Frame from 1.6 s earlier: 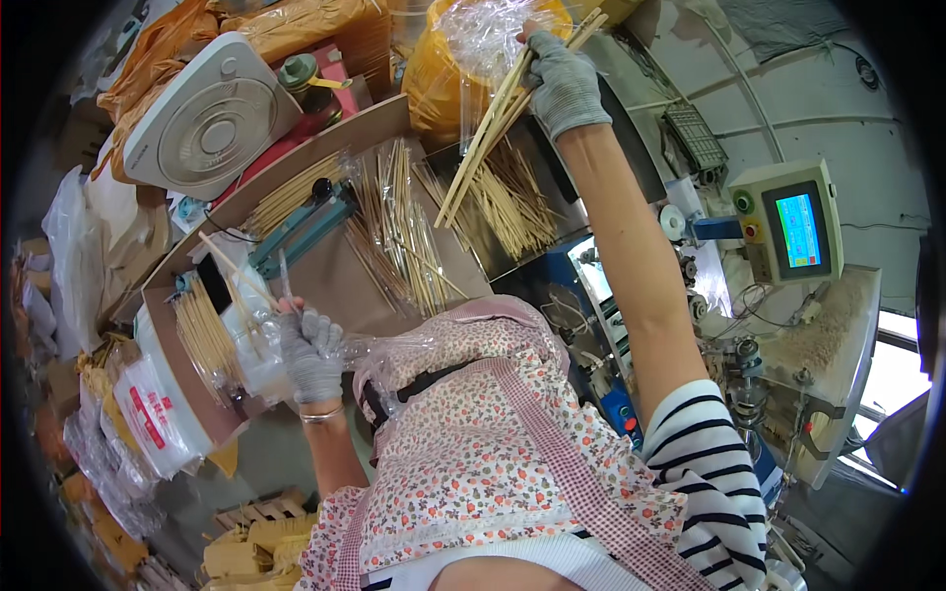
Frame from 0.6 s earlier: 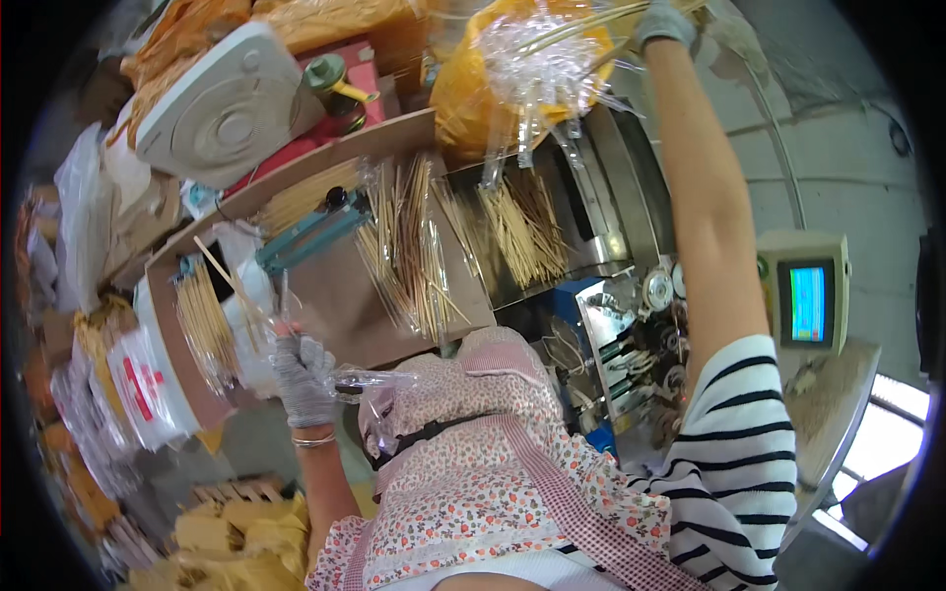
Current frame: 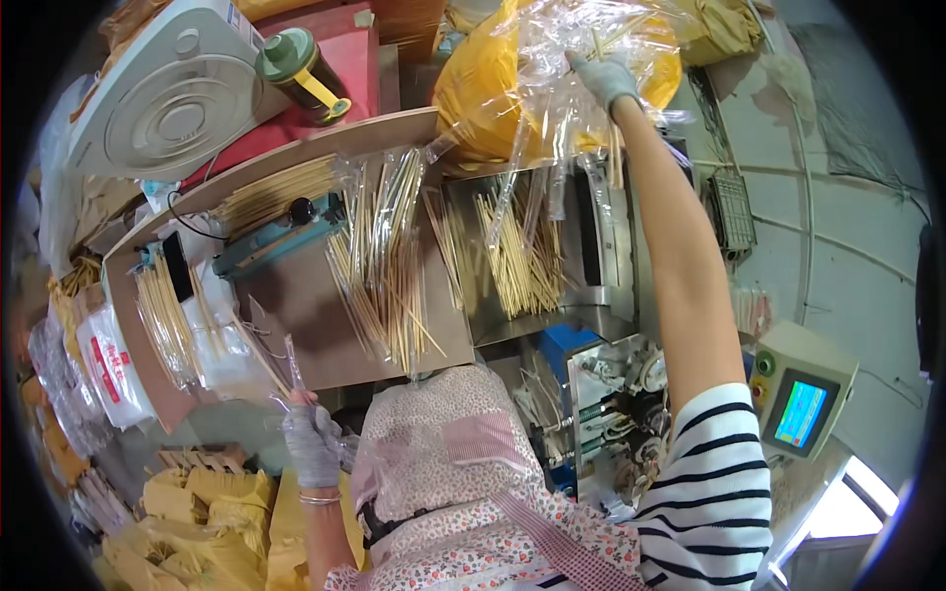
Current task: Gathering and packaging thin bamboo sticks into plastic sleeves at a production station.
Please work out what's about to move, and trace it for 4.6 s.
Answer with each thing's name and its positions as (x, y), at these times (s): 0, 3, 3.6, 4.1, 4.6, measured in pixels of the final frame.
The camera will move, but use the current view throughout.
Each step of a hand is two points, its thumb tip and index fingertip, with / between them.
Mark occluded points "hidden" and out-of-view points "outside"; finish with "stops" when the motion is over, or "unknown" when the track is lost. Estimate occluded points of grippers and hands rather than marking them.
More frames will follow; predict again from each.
yellow woven sack: (540, 81) (540, 81) (572, 67) (553, 87) (575, 113)
left hand: (295, 391)/(311, 400) outside (513, 24)/(498, 19) (513, 111)/(504, 101) (485, 75)/(477, 64)
right hand: (571, 49)/(602, 71) (469, 238)/(472, 235) (545, 81)/(556, 33) (459, 106)/(461, 78) (476, 66)/(478, 58)

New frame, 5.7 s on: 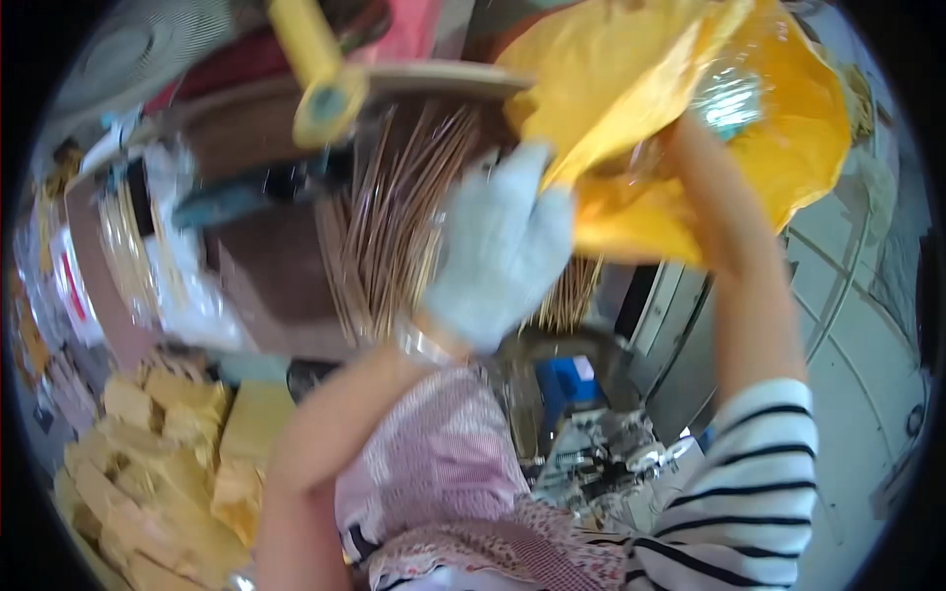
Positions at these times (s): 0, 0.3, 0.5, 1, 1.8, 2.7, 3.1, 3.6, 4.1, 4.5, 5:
yellow woven sack: (680, 126) (682, 94) (685, 119) stops
pile of plastic-wrapped bamboo sticks: (396, 214) (396, 214) (396, 214) (395, 232) (383, 260) stops
bundle of bare bamboo sticks: hidden hidden hidden hidden (375, 295) (381, 288) (476, 268) (372, 301) (357, 317) (345, 327) (350, 293)
bunch of empty clear plastic sleeves: hidden hidden hidden hidden hidden hidden hidden (303, 261) (312, 323) (302, 298) (313, 305)
left hand: (560, 183)/(546, 169) (624, 72)/(610, 107) (458, 115)/(473, 132) (369, 284)/(347, 275) (328, 298)/(327, 295) (329, 305)/(336, 303) (338, 327)/(336, 323) (319, 283)/(312, 276) (305, 281)/(314, 279) (286, 241)/(299, 241) (309, 270)/(323, 281)
right hand: (637, 191)/(638, 148) (749, 89)/(732, 60) (897, 213)/(898, 167) (415, 307)/(437, 294) (371, 324)/(378, 310) (364, 303)/(365, 294) (530, 269)/(499, 267) (356, 317)/(352, 316) (347, 356)/(347, 344) (324, 339)/(330, 348) (331, 331)/(331, 335)

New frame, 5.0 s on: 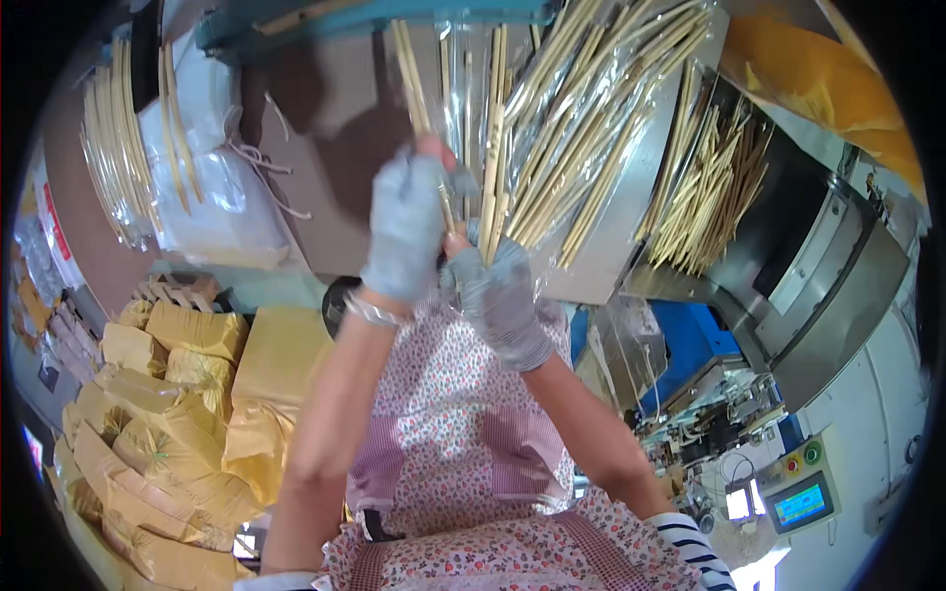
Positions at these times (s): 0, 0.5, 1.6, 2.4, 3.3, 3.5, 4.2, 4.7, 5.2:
bundle of bare bamboo sticks: (494, 185) (521, 215) (541, 310) (535, 270) (530, 246) (518, 236) (497, 241) (713, 204) (570, 210)
bunch of empty clear plastic sleeves: (432, 199) (403, 291) (440, 198) (432, 147) (426, 137) (397, 170) (428, 228) (464, 325) (470, 96)
left hand: (434, 137)/(454, 160) (425, 270)/(429, 312) (481, 183)/(459, 188) (426, 83)/(409, 96) (440, 96)/(412, 93) (421, 115)/(422, 122) (454, 222)/(473, 228) (465, 334)/(466, 334) (497, 61)/(466, 63)
right hand: (455, 246)/(448, 253) (522, 189)/(508, 163) (517, 331)/(511, 339) (534, 259)/(514, 268) (510, 277)/(512, 265) (498, 262)/(504, 237) (516, 262)/(503, 238) (750, 180)/(728, 176) (546, 215)/(538, 222)

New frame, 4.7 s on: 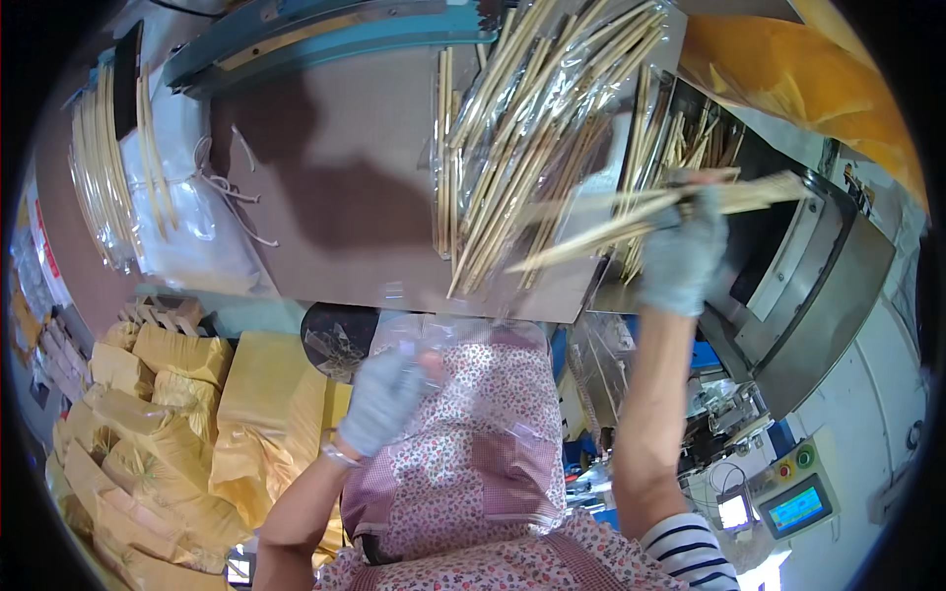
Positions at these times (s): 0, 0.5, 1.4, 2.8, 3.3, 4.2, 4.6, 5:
bundle of bare bamboo sticks: (665, 214) (521, 231) (427, 266) (511, 164) (519, 125) (609, 147) (604, 153) (537, 191)
bunch of empty clear plastic sleeves: (421, 347) (425, 126) (299, 204) (349, 250) (382, 238) (326, 228) (323, 203) (330, 221)
left hand: (422, 356)/(425, 355) (450, 90)/(421, 94) (312, 149)/(316, 141) (374, 225)/(399, 230) (410, 237)/(422, 250) (333, 218)/(338, 221) (340, 178)/(321, 174) (350, 202)/(339, 201)
right hand: (703, 185)/(680, 183) (496, 237)/(491, 245) (435, 279)/(438, 247) (444, 180)/(452, 190) (456, 129)/(457, 125) (573, 115)/(584, 130) (562, 127)/(570, 137) (505, 203)/(500, 206)

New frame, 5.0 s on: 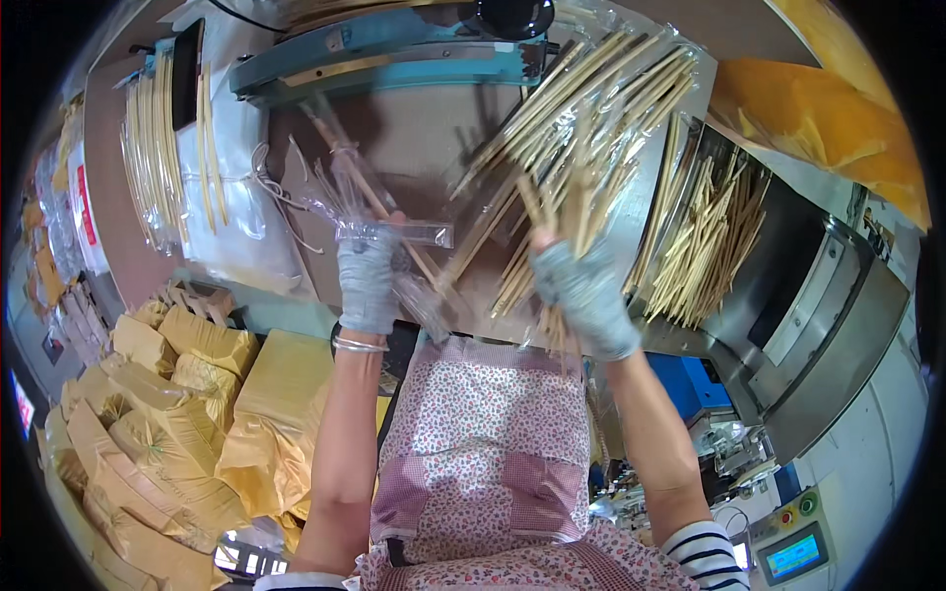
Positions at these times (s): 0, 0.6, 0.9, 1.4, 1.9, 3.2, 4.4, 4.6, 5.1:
bundle of bare bamboo sticks: (569, 229) (501, 294) (503, 278) (729, 231) (603, 241) (642, 234) (646, 305) stops
bunch of empty clear plastic sleeves: (377, 236) (391, 191) (431, 259) (419, 279) (464, 257) (492, 289) (397, 247) (459, 245) (510, 240)
left hand: (397, 221)/(387, 219) (416, 176)/(424, 174) (463, 252)/(471, 251) (453, 299)/(448, 282) (492, 254)/(476, 232) (519, 296)/(516, 286) (388, 223)/(388, 218) (471, 212)/(464, 214) (536, 215)/(523, 209)
right hand: (540, 238)/(535, 240) (486, 331)/(490, 304) (474, 301)/(481, 273) (759, 192)/(743, 190) (569, 242)/(568, 232) (613, 216)/(599, 214) (621, 327)/(622, 318) (614, 329)/(618, 325) (623, 326)/(631, 339)

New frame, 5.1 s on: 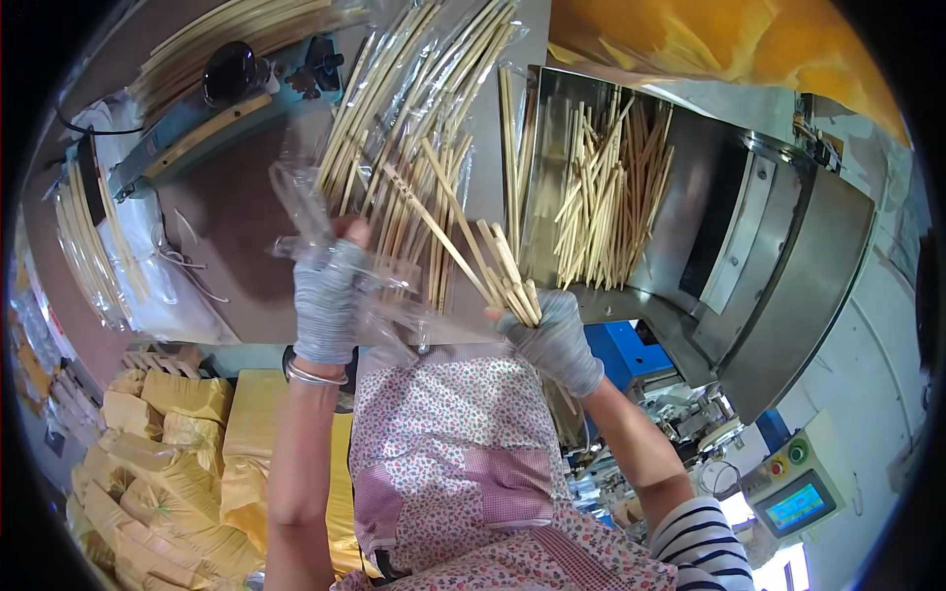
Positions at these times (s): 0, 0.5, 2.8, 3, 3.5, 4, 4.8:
bundle of bare bamboo sticks: (513, 288) (528, 306) hidden hidden hidden hidden hidden
bunch of empty clear plastic sleeves: (343, 259) (407, 255) (358, 239) (329, 246) (308, 249) (337, 252) (233, 270)
few bamboo sticks in clear sleeves: hidden hidden (409, 253) (377, 267) (362, 257) (380, 292) (277, 313)
left hand: (359, 228)/(355, 223) (438, 233)/(434, 225) (362, 207)/(376, 206) (341, 205)/(356, 207) (320, 212)/(335, 207) (351, 222)/(362, 232) (222, 254)/(237, 228)
right hand: (494, 313)/(512, 324) (491, 334)/(483, 333) (435, 303)/(428, 292) (429, 337)/(420, 329) (448, 341)/(438, 356) (383, 293)/(380, 311) (429, 225)/(433, 184)

